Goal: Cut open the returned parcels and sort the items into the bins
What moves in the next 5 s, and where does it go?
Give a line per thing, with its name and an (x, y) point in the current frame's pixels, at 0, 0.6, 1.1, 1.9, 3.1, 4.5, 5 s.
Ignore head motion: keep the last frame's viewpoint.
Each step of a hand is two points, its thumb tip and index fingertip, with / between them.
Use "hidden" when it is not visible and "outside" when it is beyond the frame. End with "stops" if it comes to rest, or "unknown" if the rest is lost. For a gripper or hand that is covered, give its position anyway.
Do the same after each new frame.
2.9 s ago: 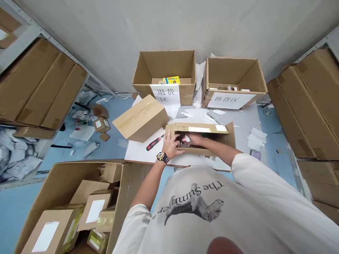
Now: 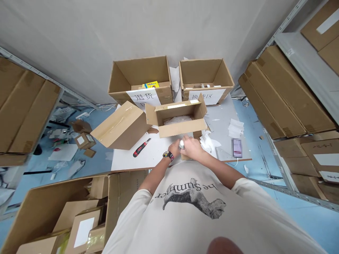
small green and white product box: (183, 150) (191, 158) (191, 158) (191, 158) hidden (190, 148) (195, 150)
pink bottle with silver lid: (182, 145) (186, 139) (190, 129) (185, 128) (189, 141) (189, 146) hidden
left hand: (182, 149)/(183, 143) (169, 138)/(183, 141) (182, 137)/(185, 132) (179, 138)/(178, 128) (186, 154)/(181, 144) (189, 152)/(188, 143) (193, 155)/(194, 147)
right hand: (184, 147)/(183, 142) (197, 127)/(196, 117) (197, 119)/(192, 114) (192, 120)/(188, 117) (192, 143)/(197, 129) (188, 151)/(189, 141) (191, 156)/(193, 143)

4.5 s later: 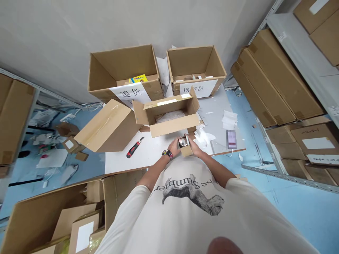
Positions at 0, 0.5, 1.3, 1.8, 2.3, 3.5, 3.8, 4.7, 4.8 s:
open cardboard parcel with white label: (171, 115) (171, 115) (171, 115) (171, 115) (171, 115) (168, 134) (165, 136) (164, 137) (162, 136)
small green and white product box: (184, 145) (189, 146) (181, 63) (173, 70) (174, 75) (175, 72) stops
torn white paper scrap: hidden hidden hidden hidden hidden hidden hidden (198, 123) (166, 123)
left hand: (184, 148)/(182, 139) (189, 151)/(189, 142) (183, 71)/(176, 52) (166, 93)/(167, 85) (163, 97)/(164, 91) (133, 125)/(129, 122) (145, 134)/(138, 120) (139, 124)/(139, 128) (139, 125)/(138, 128)
right hand: (183, 147)/(183, 137) (186, 152)/(188, 139) (184, 68)/(180, 53) (178, 72)/(171, 60) (172, 75)/(172, 71) (198, 120)/(198, 115) (199, 114)/(195, 116) (199, 121)/(196, 119) (175, 130)/(172, 126)

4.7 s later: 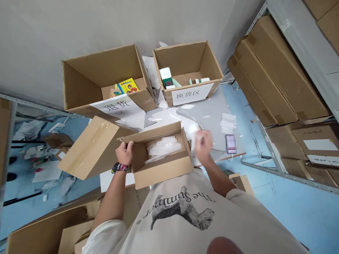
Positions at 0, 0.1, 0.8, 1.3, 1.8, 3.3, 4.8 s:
open cardboard parcel with white label: (160, 153) (157, 153) (162, 156) (160, 155) (159, 153) (154, 148) (239, 208)
torn white paper scrap: (195, 140) (160, 146) hidden hidden hidden hidden hidden
bunch of white paper scraps: hidden hidden (161, 115) (170, 113) (189, 112) (193, 151) hidden
left hand: (131, 142)/(131, 145) (131, 143)/(131, 145) (132, 146)/(134, 149) (131, 146)/(133, 150) (131, 144)/(132, 146) (130, 141)/(130, 142) (202, 180)/(203, 152)
right hand: (196, 137)/(193, 135) (170, 152)/(166, 148) (166, 117)/(164, 117) (173, 116)/(171, 113) (191, 109)/(192, 110) (194, 153)/(192, 151) (282, 242)/(280, 226)

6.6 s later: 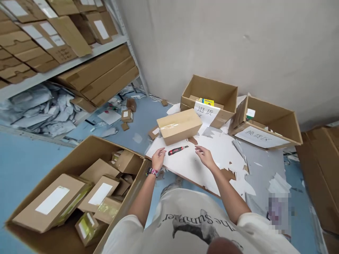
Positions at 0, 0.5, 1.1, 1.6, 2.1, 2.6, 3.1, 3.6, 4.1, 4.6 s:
taped plain cardboard parcel: (179, 126) (185, 123) (235, 155) (216, 155) (232, 168) (231, 165) (224, 165) (224, 163) (227, 156) (227, 156)
red and black utility knife: (177, 150) (177, 150) (177, 150) (177, 150) (177, 150) (177, 150) (177, 150) (177, 150) (180, 147) (184, 140)
left hand: (164, 150)/(163, 148) (171, 126)/(165, 120) (225, 156)/(216, 146) (181, 151)/(186, 152) (214, 152)/(210, 151) (196, 149)/(199, 149) (197, 153)/(197, 152) (195, 153)/(196, 154) (183, 150)/(179, 146) (185, 139)/(185, 141)
right hand: (196, 150)/(194, 146) (206, 124)/(204, 125) (258, 165)/(248, 161) (225, 171)/(228, 159) (263, 174)/(247, 172) (257, 177)/(246, 171) (247, 178)/(240, 173) (247, 175)/(238, 173) (249, 174)/(240, 172) (265, 174)/(260, 171)

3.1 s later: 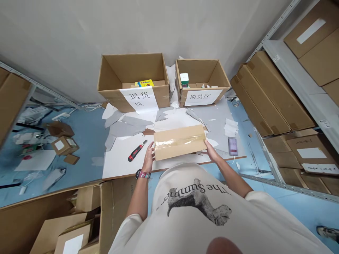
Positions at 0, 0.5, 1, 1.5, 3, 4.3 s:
taped plain cardboard parcel: (180, 142) (180, 139) (178, 132) stops
red and black utility knife: (136, 152) (136, 152) (139, 147) (135, 139) (180, 130) (170, 130)
left hand: (152, 145)/(155, 143) (151, 146)/(157, 144) (143, 148)/(139, 146) (136, 137)/(139, 139) (163, 142)/(154, 127) (164, 142)/(158, 126)
right hand: (205, 139)/(200, 138) (204, 137)/(199, 139) (206, 134)/(201, 136) (213, 129)/(212, 128) (188, 128)/(175, 127) (179, 130)/(168, 129)

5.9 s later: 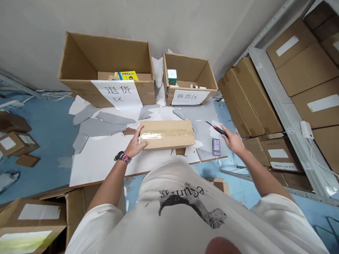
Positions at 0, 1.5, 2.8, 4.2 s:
taped plain cardboard parcel: (167, 134) (158, 135) stops
red and black utility knife: (219, 131) (191, 137) (197, 129) (183, 131)
left hand: (149, 142)/(143, 126) (176, 132)/(176, 123) (179, 147)/(179, 134) (175, 138)/(174, 128)
right hand: (223, 136)/(218, 130) (192, 140)/(189, 132) (196, 130)/(198, 132) (181, 139)/(182, 129)

